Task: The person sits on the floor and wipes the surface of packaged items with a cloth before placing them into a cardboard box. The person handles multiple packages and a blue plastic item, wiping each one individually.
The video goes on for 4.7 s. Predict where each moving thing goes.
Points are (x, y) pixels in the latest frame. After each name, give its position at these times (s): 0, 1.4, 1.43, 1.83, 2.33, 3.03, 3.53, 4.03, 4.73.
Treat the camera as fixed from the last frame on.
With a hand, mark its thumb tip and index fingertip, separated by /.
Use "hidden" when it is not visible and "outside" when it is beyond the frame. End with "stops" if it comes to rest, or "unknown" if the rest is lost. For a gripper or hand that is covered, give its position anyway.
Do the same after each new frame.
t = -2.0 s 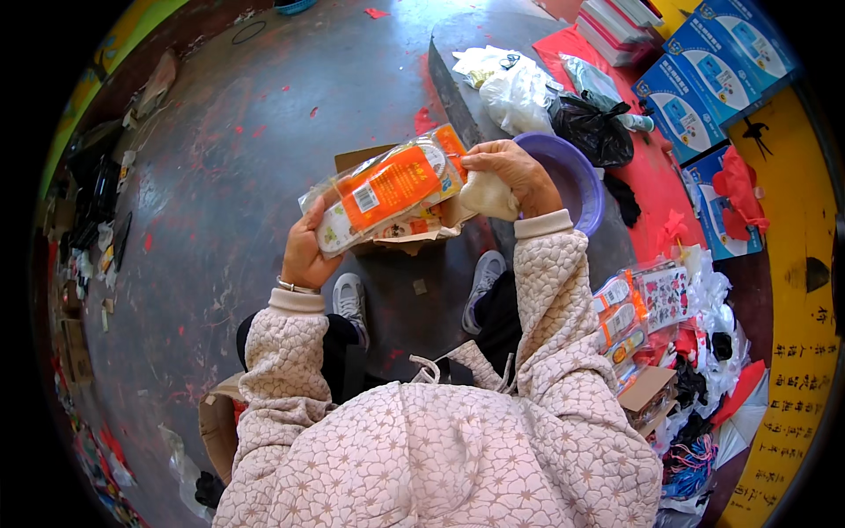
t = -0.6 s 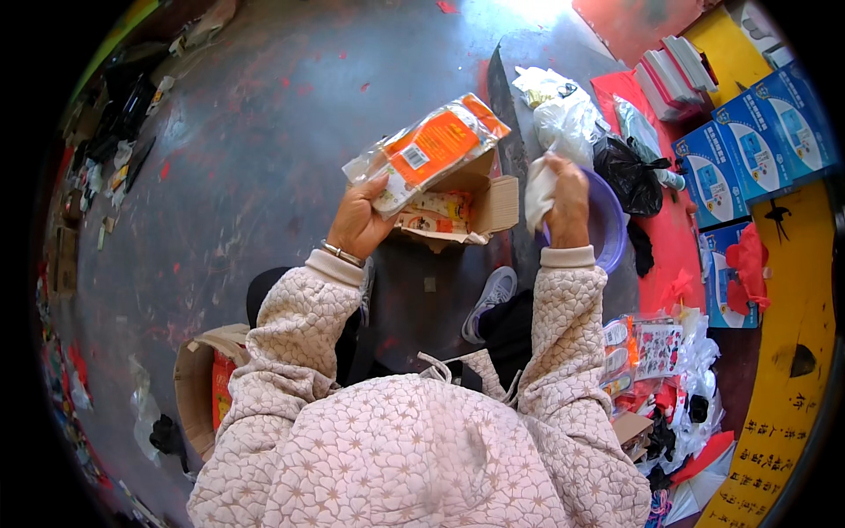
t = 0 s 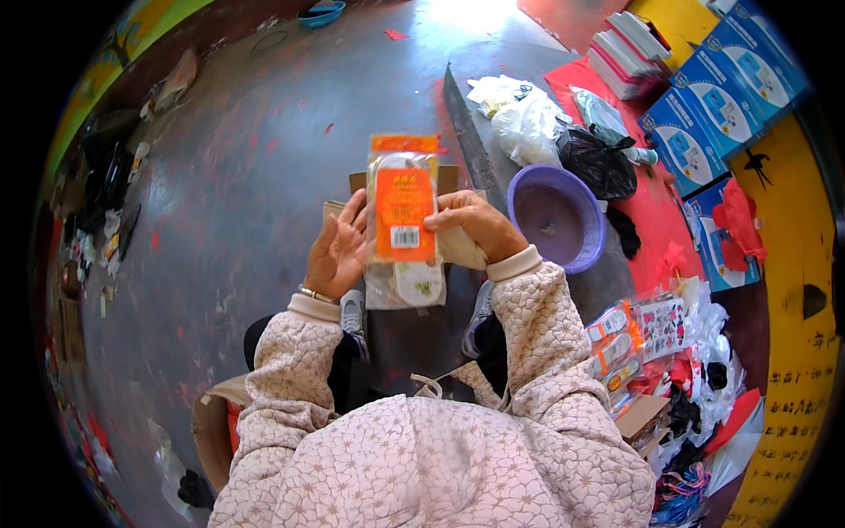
insole packet with orange label and cartoon print: (404, 220) (357, 227) (361, 229) (360, 233) (354, 196) (427, 155) (438, 169) (432, 175) (473, 203)
off-white wiping cloth: (461, 246) (453, 227) (459, 225) (407, 245) (445, 273) (473, 247) (517, 205) (507, 206) (493, 237)
left hand: (337, 213)/(373, 193) (346, 206)/(352, 196) (341, 202)/(345, 194) (343, 206)/(347, 196) (330, 178)/(330, 162) (415, 188)/(425, 177) (444, 194)/(453, 188) (435, 198)/(448, 191) (439, 234)/(466, 226)
right hand: (427, 221)/(414, 220) (435, 193)/(438, 191) (447, 186)/(450, 185) (403, 203)/(406, 196) (420, 227)/(403, 235) (470, 196)/(460, 197) (515, 177)/(514, 165) (505, 174)/(504, 169) (495, 184)/(451, 160)

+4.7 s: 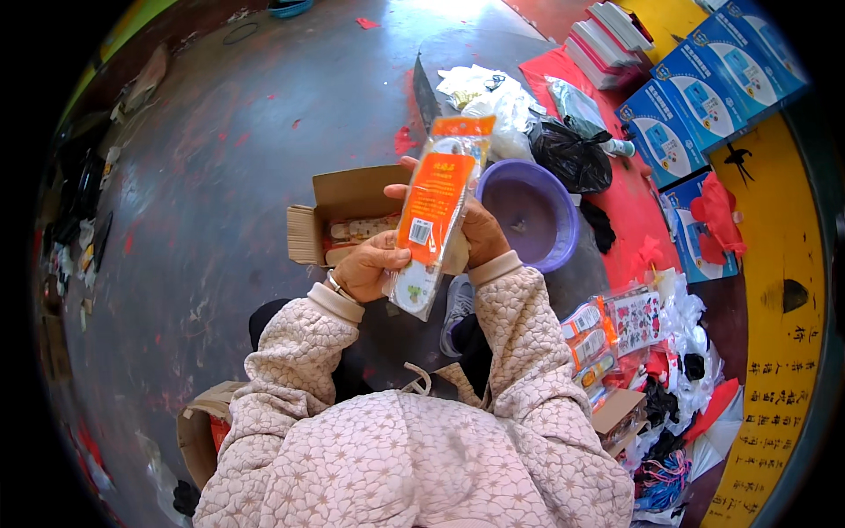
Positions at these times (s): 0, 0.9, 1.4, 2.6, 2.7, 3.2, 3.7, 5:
insole packet with orange label and cartoon print: (436, 215) (432, 172) (388, 168) (395, 231) (393, 235) (379, 250) (362, 262) (412, 247)
off-white wiping cloth: (457, 251) (453, 220) (452, 212) (426, 254) (428, 257) hidden hidden (574, 404)
left hand: (401, 251)/(430, 238) (382, 207)/(389, 193) (339, 189)/(343, 163) (319, 189)/(316, 171) (317, 188)/(315, 171) (323, 196)/(323, 184) (328, 201)/(327, 189) (381, 216)/(383, 198)
right hand: (458, 198)/(413, 168) (452, 172)/(449, 162) (442, 155)/(432, 154) (422, 222)/(416, 230) (417, 230)/(412, 239) (402, 228)/(398, 224) (380, 255)/(375, 250) (594, 384)/(588, 384)

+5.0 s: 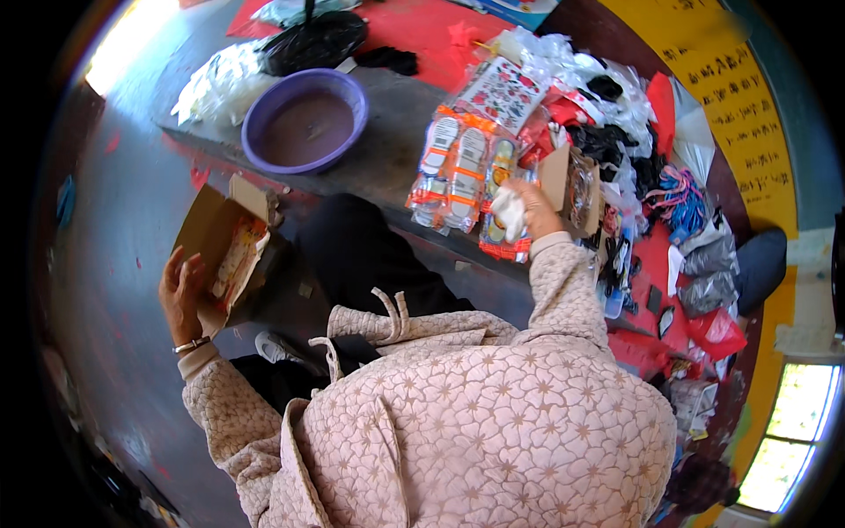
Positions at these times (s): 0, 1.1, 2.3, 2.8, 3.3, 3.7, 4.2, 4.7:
off-white wiping cloth: (507, 211) (507, 219) hidden hidden (497, 189) (261, 257) (144, 265) (157, 258)
orange-edged clear insole packet with bear logo: hidden (514, 170) (471, 154) (497, 175) (468, 114) (161, 242) (166, 286) (191, 282)
left hand: (187, 262)/(183, 249) (239, 255)/(238, 246) (253, 276)/(251, 268) (256, 275)/(256, 267) (241, 262)/(243, 251) (138, 276)/(160, 226) (146, 287)/(153, 258) (156, 287)/(174, 255)
right hand: (504, 178)/(501, 183) (520, 190)/(517, 191) (457, 164)/(471, 169) (500, 169)/(499, 170) (484, 145)/(476, 136) (203, 240)/(190, 245) (121, 252)/(107, 233) (154, 242)/(141, 243)

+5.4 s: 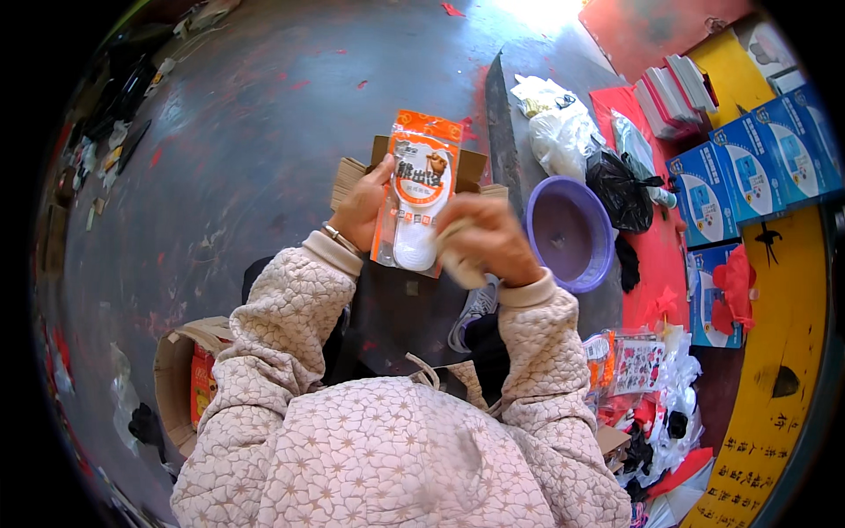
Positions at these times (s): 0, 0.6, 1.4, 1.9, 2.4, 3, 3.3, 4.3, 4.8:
off-white wiping cloth: (461, 256) (520, 191) (501, 199) (495, 210) (473, 165) (502, 188) (424, 195) (457, 202) (448, 193)
orange-edged clear insole packet with bear logo: (417, 193) (434, 230) (474, 144) (387, 166) (440, 255) (435, 268) (425, 285) (436, 243) (433, 237)
left hand: (393, 153)/(440, 169) (419, 256)/(453, 211) (388, 156)/(432, 152) (388, 159)/(404, 155) (438, 270)/(453, 248) (435, 279)/(457, 259) (430, 288)/(445, 275) (442, 221)/(457, 213) (438, 208)/(451, 208)
right hand: (458, 236)/(445, 230) (527, 166)/(528, 161) (518, 160)/(501, 154) (520, 177)/(509, 179) (471, 165)/(478, 144) (512, 166)/(514, 154) (429, 198)/(417, 182) (465, 181)/(464, 164) (474, 169)/(481, 158)

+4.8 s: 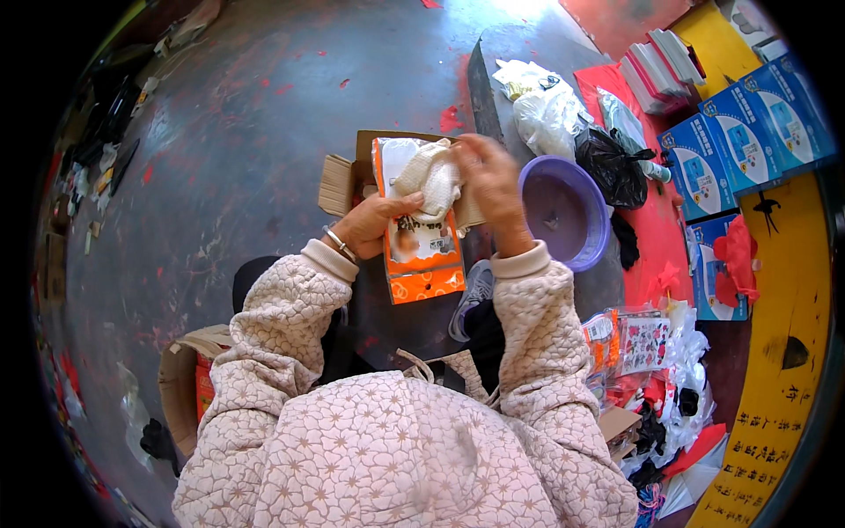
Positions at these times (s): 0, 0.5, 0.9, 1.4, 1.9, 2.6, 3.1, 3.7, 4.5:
off-white wiping cloth: (430, 178) (449, 185) (503, 167) (454, 209) (473, 191) (459, 189) (501, 171) (489, 199) (430, 168)
orange-edged clear insole packet with bear logo: (419, 224) (425, 220) (418, 215) (418, 215) (427, 205) (403, 168) (393, 179) (422, 214) (426, 217)
left hand: (421, 194)/(435, 193) (431, 204)/(442, 198) (419, 190)/(433, 193) (427, 202)/(434, 200) (414, 184)/(423, 195) (392, 158)/(388, 172) (385, 162)/(401, 181) (395, 170)/(451, 190) (407, 195)/(445, 198)
right hand: (454, 151)/(461, 141) (440, 160)/(433, 162) (524, 145)/(500, 142) (436, 178)/(427, 178) (483, 153)/(467, 156) (472, 157)/(449, 164) (509, 152)/(501, 141) (476, 171)/(473, 169) (428, 175)/(435, 163)

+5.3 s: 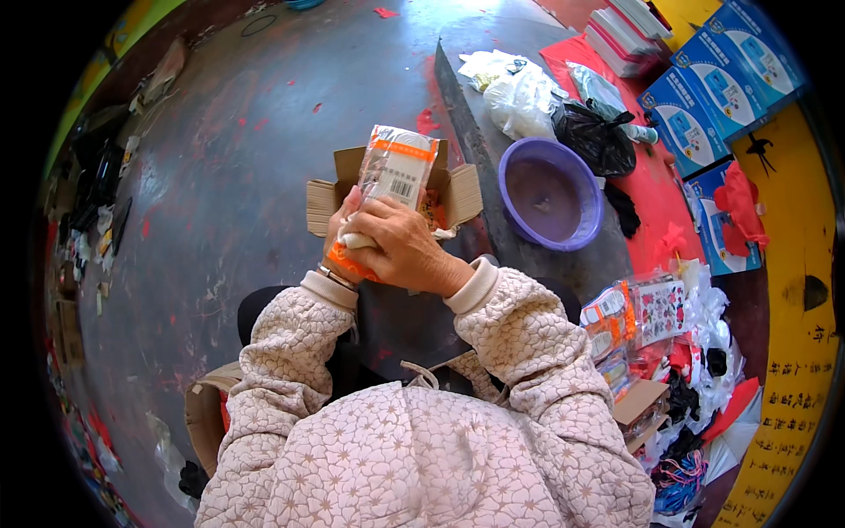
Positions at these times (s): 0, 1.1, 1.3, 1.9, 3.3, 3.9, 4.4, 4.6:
off-white wiping cloth: (354, 238) (476, 195) (476, 194) (493, 178) (419, 216) (429, 231) (427, 177) (471, 140)
orange-edged clear insole packet with bear logo: (387, 195) (402, 211) (402, 212) (405, 174) (343, 142) (365, 154) (412, 184) (433, 213)
left hand: (359, 183)/(401, 178) (367, 193)/(409, 175) (362, 190)/(411, 176) (314, 170)/(381, 154) (343, 163)/(353, 147) (351, 169)/(375, 148) (396, 234)/(416, 186) (403, 264)/(432, 208)
right hand: (364, 233)/(362, 220) (467, 150)/(460, 152) (468, 151)/(462, 156) (493, 140)/(484, 139) (430, 166)/(412, 183) (421, 179)/(412, 189) (424, 172)/(425, 159) (475, 144)/(473, 132)

